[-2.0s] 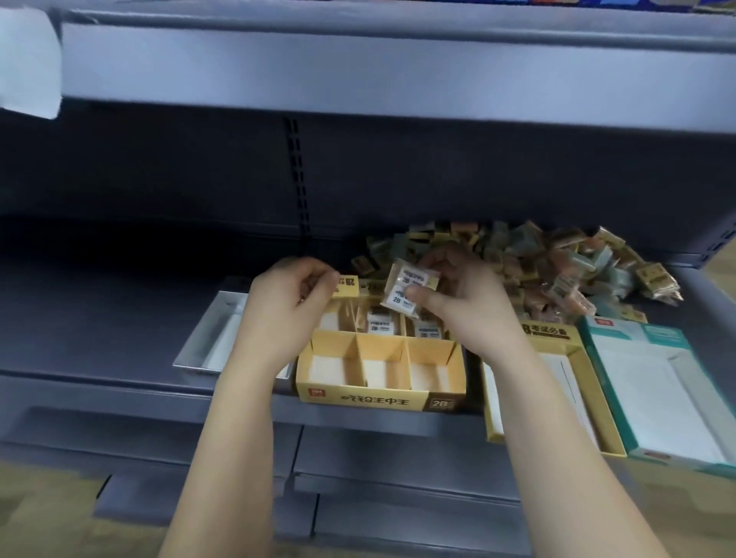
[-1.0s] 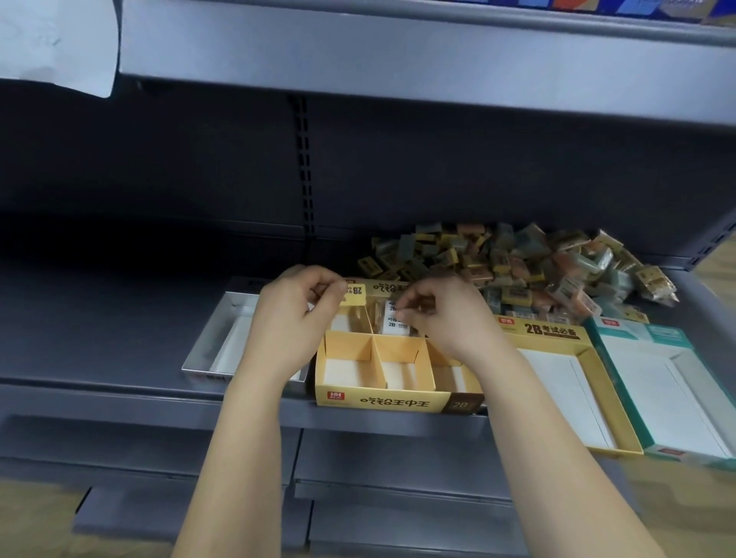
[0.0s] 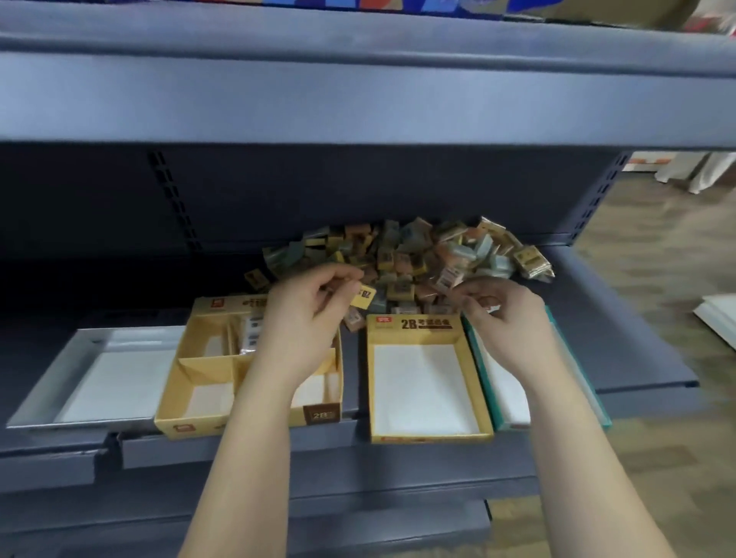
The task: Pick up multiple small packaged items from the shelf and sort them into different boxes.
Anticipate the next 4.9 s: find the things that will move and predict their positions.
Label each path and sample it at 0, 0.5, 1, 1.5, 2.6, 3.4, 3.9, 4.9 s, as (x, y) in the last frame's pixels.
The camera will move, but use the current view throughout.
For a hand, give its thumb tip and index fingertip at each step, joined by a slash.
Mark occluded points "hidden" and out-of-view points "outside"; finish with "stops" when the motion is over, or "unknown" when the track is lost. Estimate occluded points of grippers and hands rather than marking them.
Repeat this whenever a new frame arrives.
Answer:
yellow 2B eraser: (361, 296) (385, 335) (405, 366) (389, 350) hidden (388, 349) stops
left hand: (353, 282)/(368, 272) (430, 355)/(435, 355) (415, 374)/(408, 347) (393, 357)/(396, 338) (416, 303)/(409, 296) (402, 307)/(405, 300) (396, 306)/(398, 298) (513, 272)/(510, 266)
right hand: (467, 299)/(453, 294) (496, 294)/(479, 287) (505, 304)/(491, 302) (506, 305)/(491, 304) (503, 297)/(487, 295) (449, 270)/(466, 266) (435, 271)/(465, 285) (561, 286)/(579, 271)

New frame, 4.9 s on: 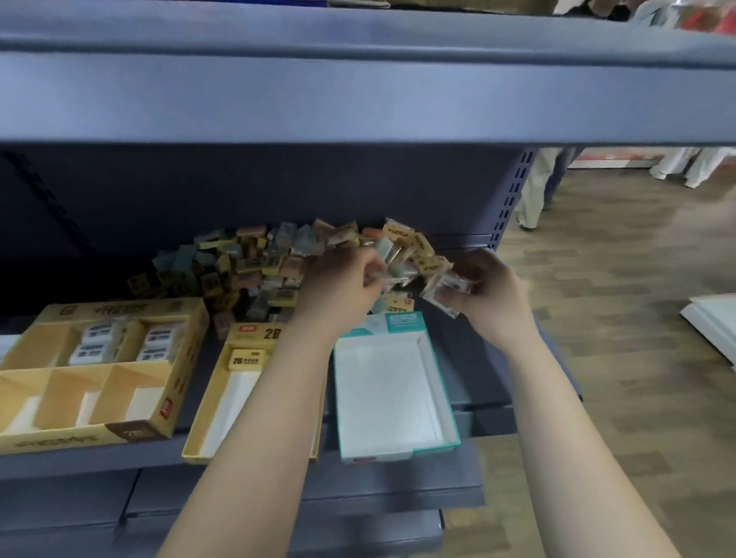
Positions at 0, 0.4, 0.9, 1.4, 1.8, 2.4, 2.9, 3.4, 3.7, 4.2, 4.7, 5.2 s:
white 2B eraser pack in clear wrap: (447, 290) (487, 307) (495, 305) (493, 301) (438, 289) (253, 305) (153, 323) (15, 311) (27, 347) (41, 353) (47, 354) (65, 352)
white 2B eraser pack in clear wrap: (432, 266) (441, 269) (442, 270) (440, 249) (378, 273) (154, 276) (32, 307) outside outside stops
left hand: (384, 278)/(383, 271) (437, 276)/(436, 264) (436, 280)/(440, 258) (435, 246)/(439, 229) (362, 260)/(374, 261) (166, 286)/(155, 258) (31, 310)/(25, 278) outside outside outside outside outside
right hand: (439, 292)/(456, 277) (478, 314)/(495, 295) (488, 312)/(504, 295) (482, 306)/(502, 286) (432, 284)/(458, 261) (240, 330)/(262, 278) (151, 328)/(148, 293) (23, 313)/(25, 289) (31, 342)/(19, 331) (48, 348)/(39, 342) (55, 343)/(47, 346) (78, 332)/(81, 312)

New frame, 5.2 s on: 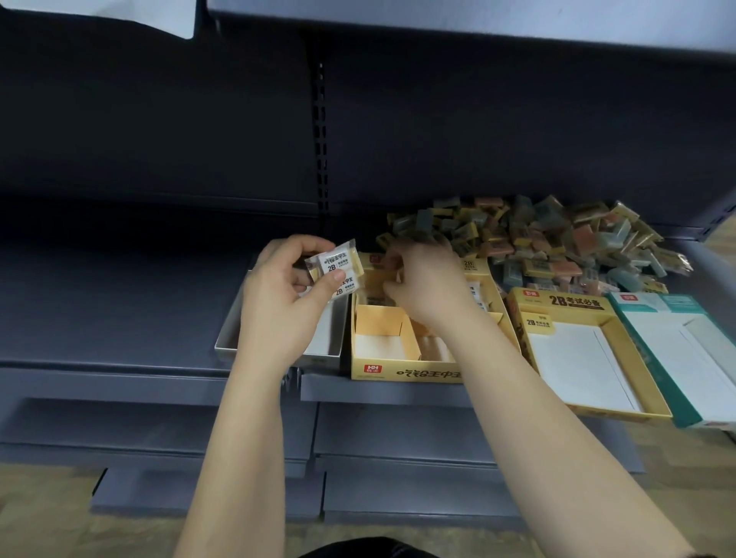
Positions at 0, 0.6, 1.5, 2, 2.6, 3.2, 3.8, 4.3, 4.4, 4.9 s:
white 2B eraser pack in clear wrap: (338, 270) (378, 278) (381, 292) stops
white 2B eraser pack in clear wrap: (672, 261) (672, 261) (672, 261) (672, 261) (672, 261) (674, 261) (666, 266) (687, 269) (692, 273) (722, 282)
left hand: (338, 271)/(333, 250) (376, 275)/(375, 258) (386, 273)/(376, 257) (452, 260)/(444, 247) (603, 252)/(576, 243) (615, 274)/(601, 267) (635, 266)/(604, 263) (637, 266)/(623, 255) (647, 260)/(634, 250) (671, 263)/(667, 261)
right hand: (390, 278)/(387, 261) (477, 282)/(472, 280) (504, 293)/(500, 293) (557, 282)/(553, 283) (683, 274)/(670, 270) (697, 275)/(687, 262) (675, 282)/(681, 273) (729, 259)/(718, 276) outside/(728, 281) outside

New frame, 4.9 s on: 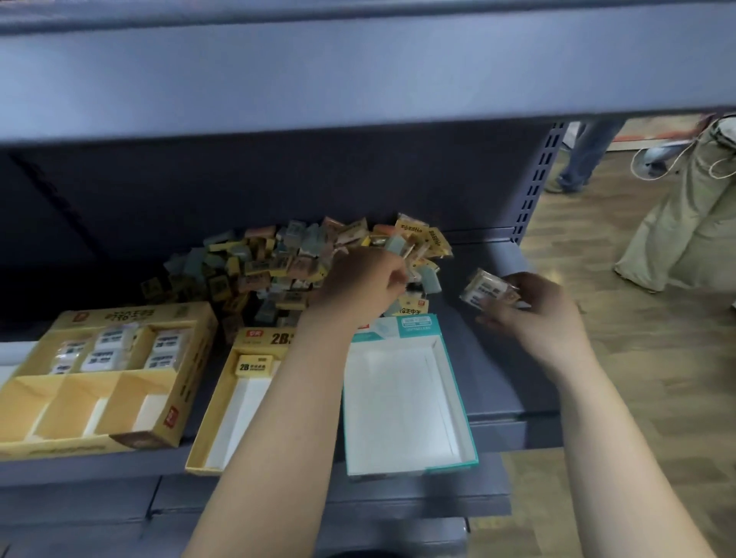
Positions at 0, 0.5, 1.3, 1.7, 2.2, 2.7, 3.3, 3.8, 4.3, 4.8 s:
white 2B eraser pack in clear wrap: (489, 292) (494, 292) (488, 286) (421, 288) (266, 318) (157, 354) (114, 366) (74, 363) (40, 342) (34, 354)
white 2B eraser pack in clear wrap: (412, 305) (415, 305) (402, 276) (325, 292) (134, 311) outside outside outside outside outside
left hand: (403, 283)/(407, 279) (417, 306)/(427, 283) (408, 268)/(404, 257) (323, 289)/(317, 287) (153, 331)/(126, 297) outside outside outside outside outside
right hand: (484, 307)/(491, 298) (493, 302)/(497, 295) (481, 286)/(496, 271) (416, 290)/(425, 266) (256, 322)/(275, 288) (140, 365)/(165, 337) (102, 387)/(115, 339) (74, 369)/(93, 345) (38, 335)/(53, 309) (39, 348)/(42, 331)

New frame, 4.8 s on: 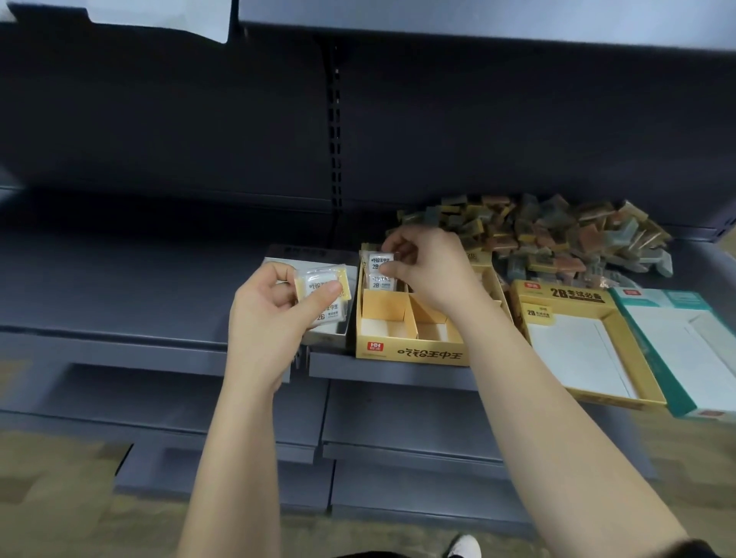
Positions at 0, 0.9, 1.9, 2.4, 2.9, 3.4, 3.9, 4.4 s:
white 2B eraser pack in clear wrap: (323, 295) (383, 305) (387, 315) (387, 320) (383, 326) stops
left hand: (336, 288)/(312, 290) (393, 287)/(385, 287) (406, 300)/(387, 287) (400, 308)/(389, 305) (392, 318)/(369, 258) (374, 286)/(366, 272) (507, 286)/(500, 271) (585, 268)/(569, 252)
right hand: (381, 267)/(383, 253) (509, 312)/(500, 315) (554, 328)/(543, 332) (556, 329)/(547, 333) (556, 326)/(549, 329) (535, 318)/(526, 321) (623, 314)/(615, 318) (691, 274)/(680, 275)

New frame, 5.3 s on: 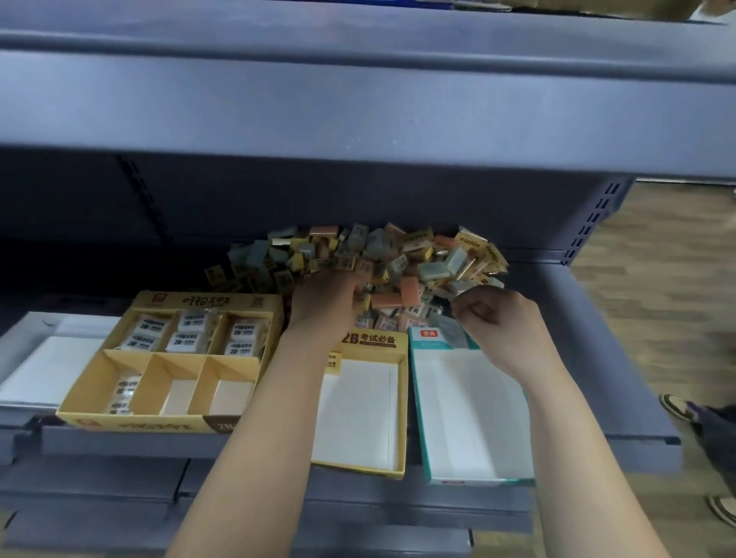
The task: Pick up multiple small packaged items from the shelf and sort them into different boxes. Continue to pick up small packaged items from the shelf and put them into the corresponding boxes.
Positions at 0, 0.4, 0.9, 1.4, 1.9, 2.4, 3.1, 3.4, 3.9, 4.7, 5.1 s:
yellow 2B eraser: hidden (358, 284) (281, 286) (214, 292) (232, 290) (258, 293) (249, 294) (245, 301) (244, 306) (250, 318) (328, 339)
yellow 2B eraser: hidden hidden hidden hidden (332, 262) (339, 321) (332, 364) (330, 363) (333, 366) (325, 368) (334, 368)
left hand: (355, 299)/(364, 283) (361, 287)/(353, 279) (273, 277)/(279, 306) (201, 279)/(216, 290) (226, 280)/(236, 287) (246, 281)/(257, 303) (241, 283)/(253, 290) (235, 289)/(251, 294) (235, 293)/(251, 298) (244, 309)/(254, 306) (328, 329)/(331, 328)
right hand: (467, 309)/(449, 311) (456, 296)/(445, 296) (371, 262)/(365, 280) (339, 260)/(342, 262) (353, 251)/(351, 268) (375, 312)/(358, 304) (351, 379)/(360, 360) (354, 377)/(352, 358) (359, 360)/(358, 362) (357, 367)/(353, 362) (427, 346)/(425, 350)

